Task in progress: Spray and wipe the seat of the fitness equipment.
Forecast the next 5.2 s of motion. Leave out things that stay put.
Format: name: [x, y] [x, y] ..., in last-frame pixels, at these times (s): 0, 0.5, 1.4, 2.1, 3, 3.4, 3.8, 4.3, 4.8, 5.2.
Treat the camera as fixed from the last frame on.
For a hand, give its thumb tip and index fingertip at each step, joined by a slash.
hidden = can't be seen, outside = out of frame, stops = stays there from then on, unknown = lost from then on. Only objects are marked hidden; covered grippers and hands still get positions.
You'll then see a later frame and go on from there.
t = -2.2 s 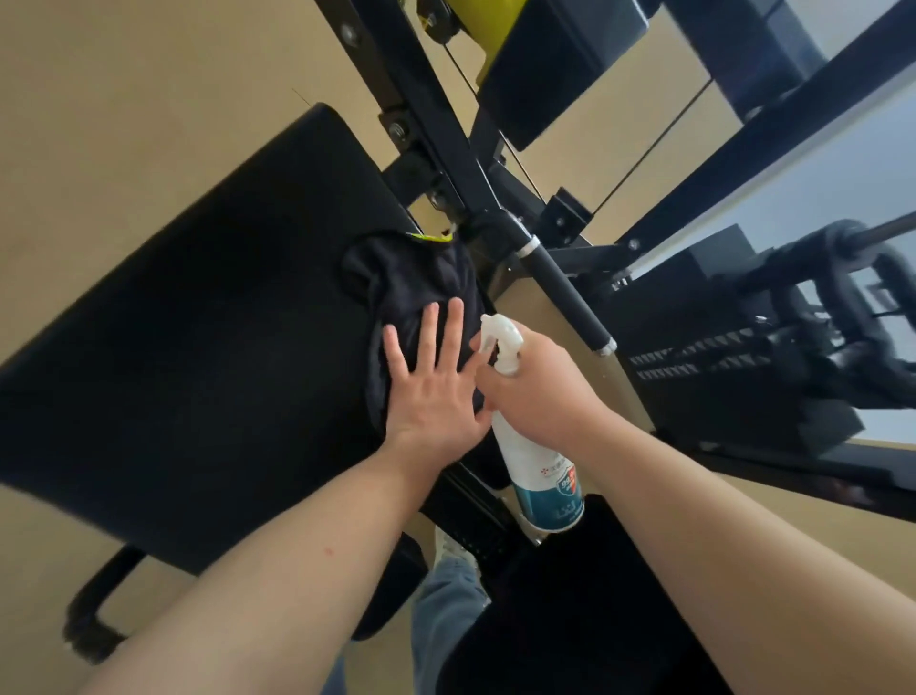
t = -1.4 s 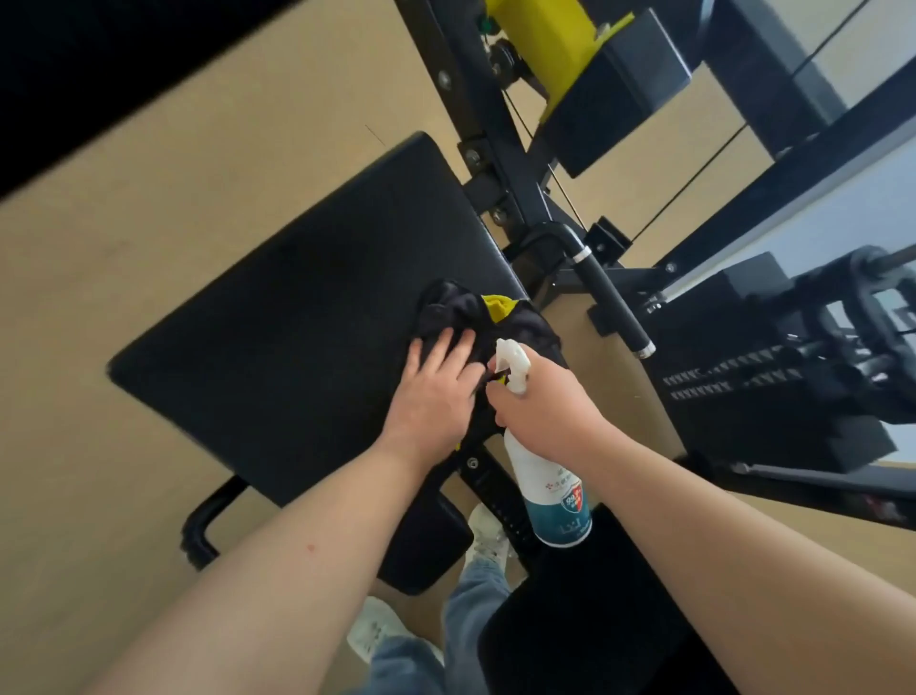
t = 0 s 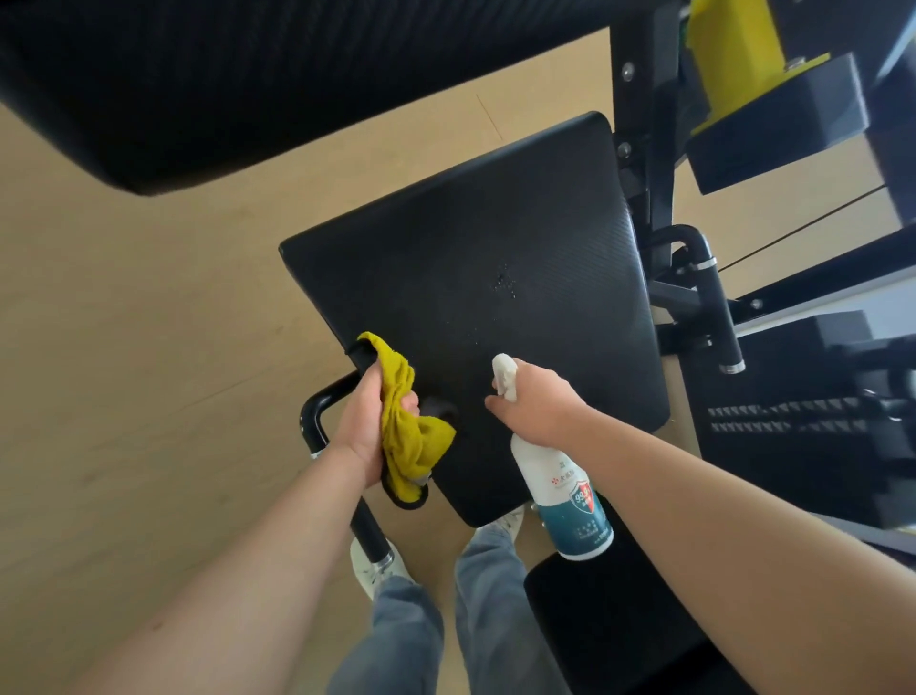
white and teal spray bottle: [552, 470] [531, 544] [495, 621] [469, 547] [416, 422] [447, 412] [508, 459] [566, 438] [596, 425] [612, 388]
yellow and black cloth: [404, 420] [386, 463] [391, 488] [366, 472] [331, 420] [333, 405] [408, 380] [514, 370] [523, 344] [525, 323]
left hand: [388, 354]/[401, 389] [396, 465]/[404, 447] [394, 481]/[407, 480] [389, 450]/[384, 447] [345, 390]/[327, 374] [336, 381]/[319, 347] [426, 367]/[399, 323] [500, 349]/[512, 309] [542, 382]/[551, 324] [548, 367]/[547, 297]
right hand: [489, 394]/[505, 393] [468, 467]/[482, 448] [495, 518]/[510, 522] [425, 443]/[450, 462] [350, 343]/[375, 345] [389, 332]/[416, 333] [466, 366]/[490, 374] [535, 356]/[541, 349] [589, 336]/[591, 337] [592, 300]/[599, 305]

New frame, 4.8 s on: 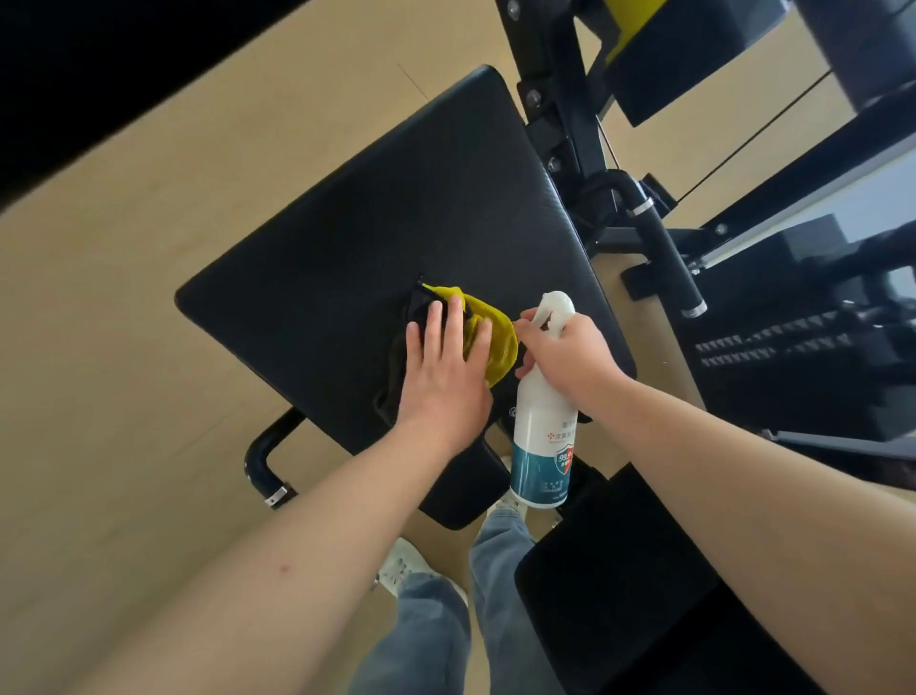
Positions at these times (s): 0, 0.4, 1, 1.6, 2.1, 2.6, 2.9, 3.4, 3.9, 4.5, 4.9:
white and teal spray bottle: [545, 410] [555, 367] [541, 323] [565, 325] [552, 351] [501, 364] [490, 367] [461, 364] [421, 365] [415, 394] [395, 398]
yellow and black cloth: [455, 340] [455, 317] [408, 175] [512, 217] [453, 216] [378, 258] [392, 300] [309, 236] [308, 301] [286, 358] [279, 328]
left hand: [484, 375]/[480, 313] [489, 356]/[471, 284] [448, 195]/[396, 139] [535, 259]/[539, 207] [458, 246]/[453, 189] [410, 291]/[367, 243] [442, 330]/[385, 278] [324, 232]/[264, 199] [340, 315]/[270, 271] [351, 385]/[288, 354] [344, 348]/[298, 283]
right hand: [520, 318]/[526, 317] [517, 278]/[529, 280] [499, 250]/[512, 254] [536, 246]/[547, 260] [508, 282]/[515, 285] [443, 290]/[455, 310] [420, 301]/[434, 312] [398, 313]/[415, 306] [357, 327]/[358, 314] [332, 355]/[313, 299] [334, 334]/[344, 331]

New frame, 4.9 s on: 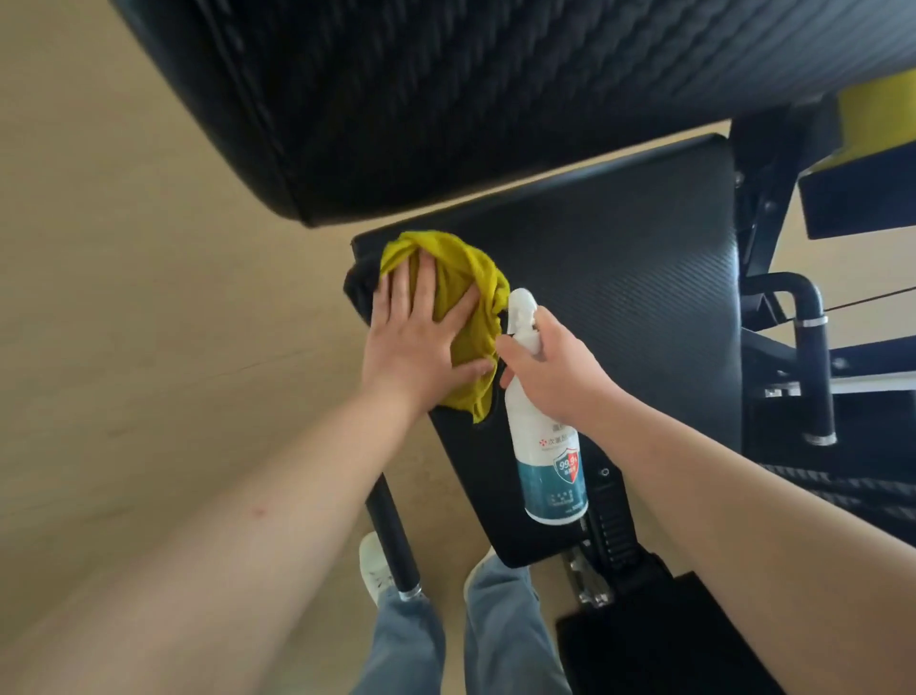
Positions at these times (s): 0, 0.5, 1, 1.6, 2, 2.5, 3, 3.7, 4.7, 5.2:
white and teal spray bottle: [541, 423] [581, 449] [652, 467] [735, 484] [699, 501] [639, 578] [564, 653] outside [560, 657] [517, 591]
yellow and black cloth: [437, 308] [468, 360] [549, 316] [665, 335] [561, 443] [628, 402] [520, 481] [530, 498] [556, 491] [508, 342]
left hand: [492, 351]/[471, 273] [514, 403]/[516, 357] [598, 368]/[599, 296] [697, 388]/[719, 353] [569, 489]/[608, 452] [631, 448]/[668, 419] [529, 548]/[560, 499] [495, 539]/[563, 509] [526, 523]/[583, 493] [491, 368]/[500, 288]
right hand: [500, 336]/[511, 337] [540, 353]/[553, 359] [624, 367]/[632, 376] [723, 385]/[732, 392] [705, 402]/[709, 393] [663, 483]/[668, 487] [606, 560]/[607, 558] [561, 577]/[567, 575] [580, 551]/[588, 546] [528, 482]/[541, 467]

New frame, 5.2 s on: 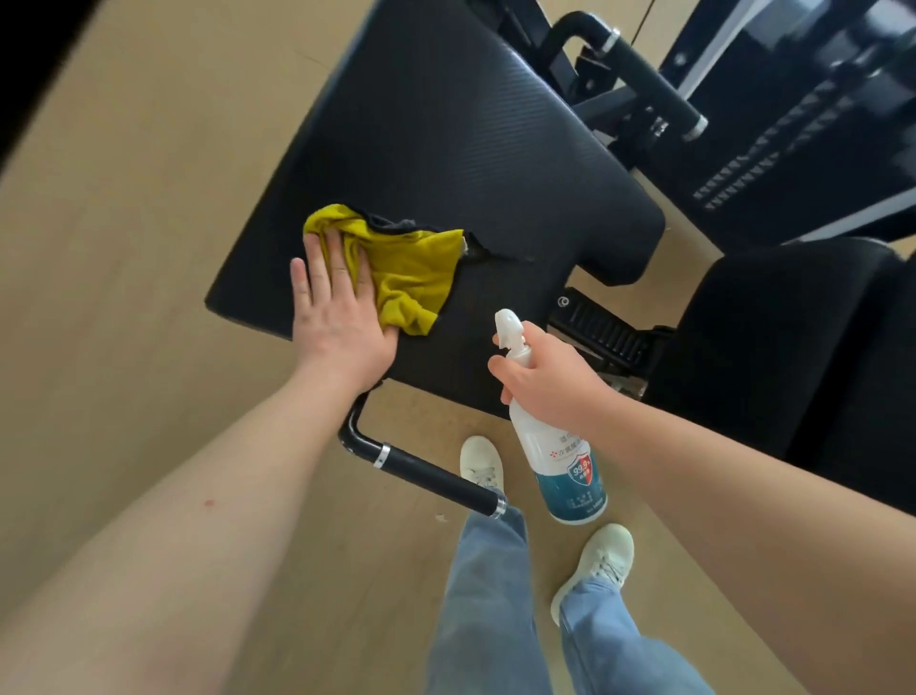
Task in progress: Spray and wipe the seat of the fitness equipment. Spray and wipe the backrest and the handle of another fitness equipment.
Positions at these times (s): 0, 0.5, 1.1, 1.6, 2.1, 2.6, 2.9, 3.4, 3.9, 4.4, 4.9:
white and teal spray bottle: [552, 434] [609, 486] [542, 432] [543, 442] [622, 480] [711, 529] [838, 574] outside outside outside outside
yellow and black cloth: [392, 269] [564, 351] [363, 288] [383, 323] [533, 380] [590, 458] [645, 470] outside outside outside outside
left hand: [399, 301]/[346, 235] [579, 423]/[576, 363] [365, 322]/[313, 260] [441, 373]/[378, 324] [596, 445]/[586, 392] [580, 423]/[577, 427] [699, 410]/[654, 398] outside outside outside outside
right hand: [493, 355]/[499, 336] [545, 414]/[548, 410] [469, 365]/[475, 348] [474, 380]/[476, 365] [565, 407]/[565, 399] [637, 428]/[632, 395] [729, 431]/[719, 384] outside outside outside outside

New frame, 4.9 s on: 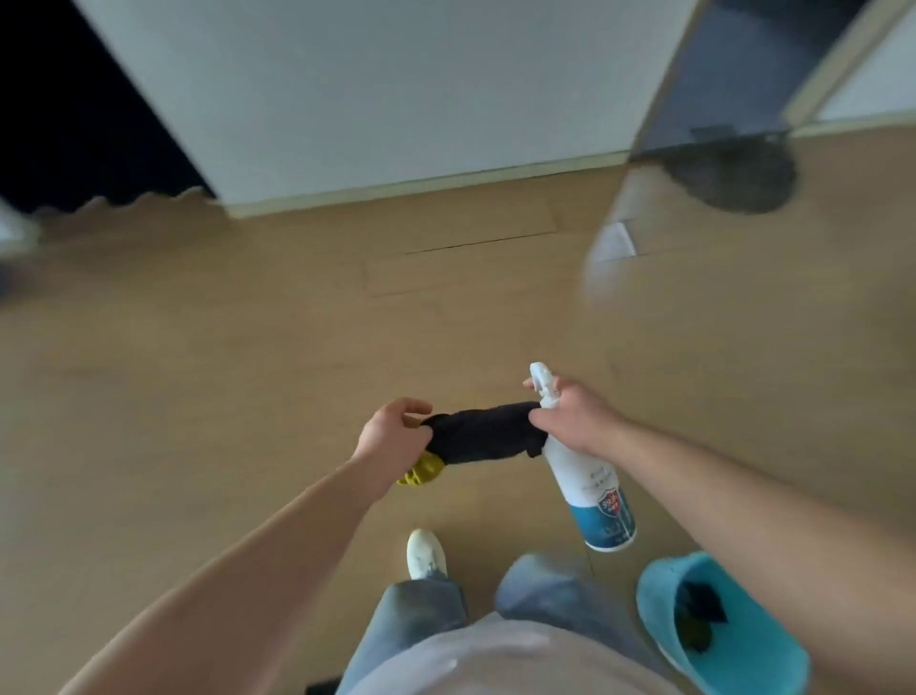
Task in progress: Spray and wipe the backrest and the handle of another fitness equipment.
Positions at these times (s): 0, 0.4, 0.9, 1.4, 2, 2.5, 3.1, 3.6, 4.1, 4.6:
white and teal spray bottle: [582, 470] [683, 431] [912, 353] outside outside outside outside outside outside outside
yellow and black cloth: [472, 436] [615, 356] [830, 285] outside outside outside outside outside outside outside
left hand: [421, 428]/[433, 406] [558, 325]/[595, 327] [795, 261]/[780, 269] outside outside outside outside outside outside outside
right hand: [536, 413]/[524, 387] [677, 377]/[667, 354] [884, 294]/[869, 290] outside outside outside outside outside outside outside

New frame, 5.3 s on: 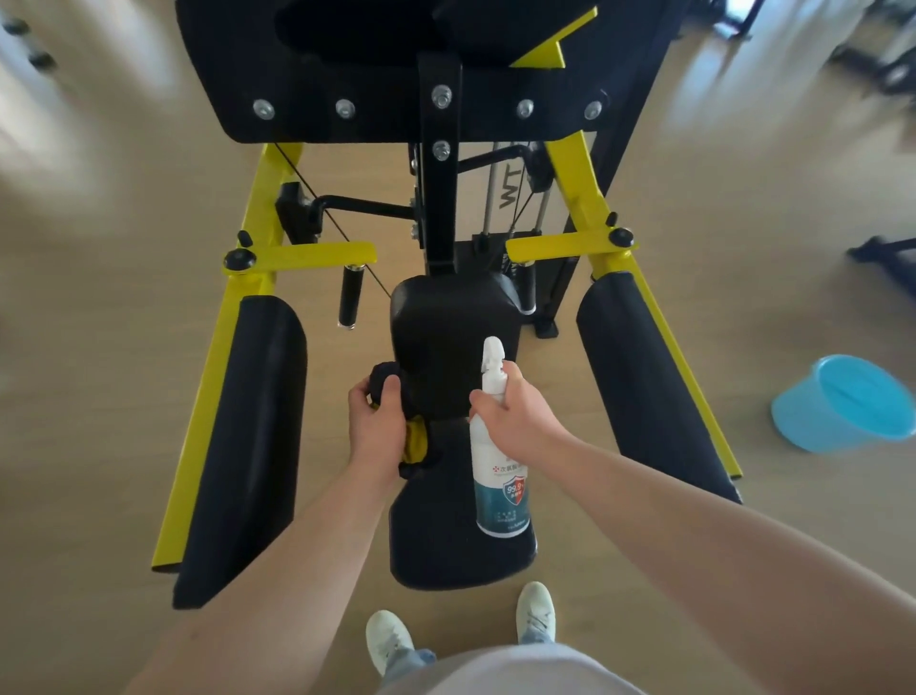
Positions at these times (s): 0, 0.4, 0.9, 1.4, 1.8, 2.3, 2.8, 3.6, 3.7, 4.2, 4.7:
white and teal spray bottle: [498, 447] [524, 461] [470, 481] [498, 502] [534, 494] [505, 481] [502, 440] [550, 421] [565, 423] [534, 422] [553, 425]
yellow and black cloth: [401, 420] [405, 425] [383, 461] [392, 468] [414, 458] [406, 460] [396, 397] [430, 305] [446, 300] [449, 303] [431, 297]
left hand: [389, 378]/[377, 377] [392, 384]/[378, 384] [365, 420]/[349, 418] [377, 432]/[357, 430] [404, 429]/[386, 424] [395, 436]/[373, 425] [379, 372]/[360, 348] [481, 280]/[479, 253] [504, 279]/[502, 257] [473, 319]/[481, 279] [481, 258]/[462, 261]
right hand: [474, 389]/[491, 367] [493, 407]/[504, 382] [423, 439]/[428, 406] [451, 460]/[456, 438] [491, 447]/[496, 428] [465, 448]/[466, 427] [469, 393]/[478, 355] [526, 356]/[534, 348] [540, 359]/[549, 349] [503, 364]/[509, 354] [532, 366]/[537, 357]

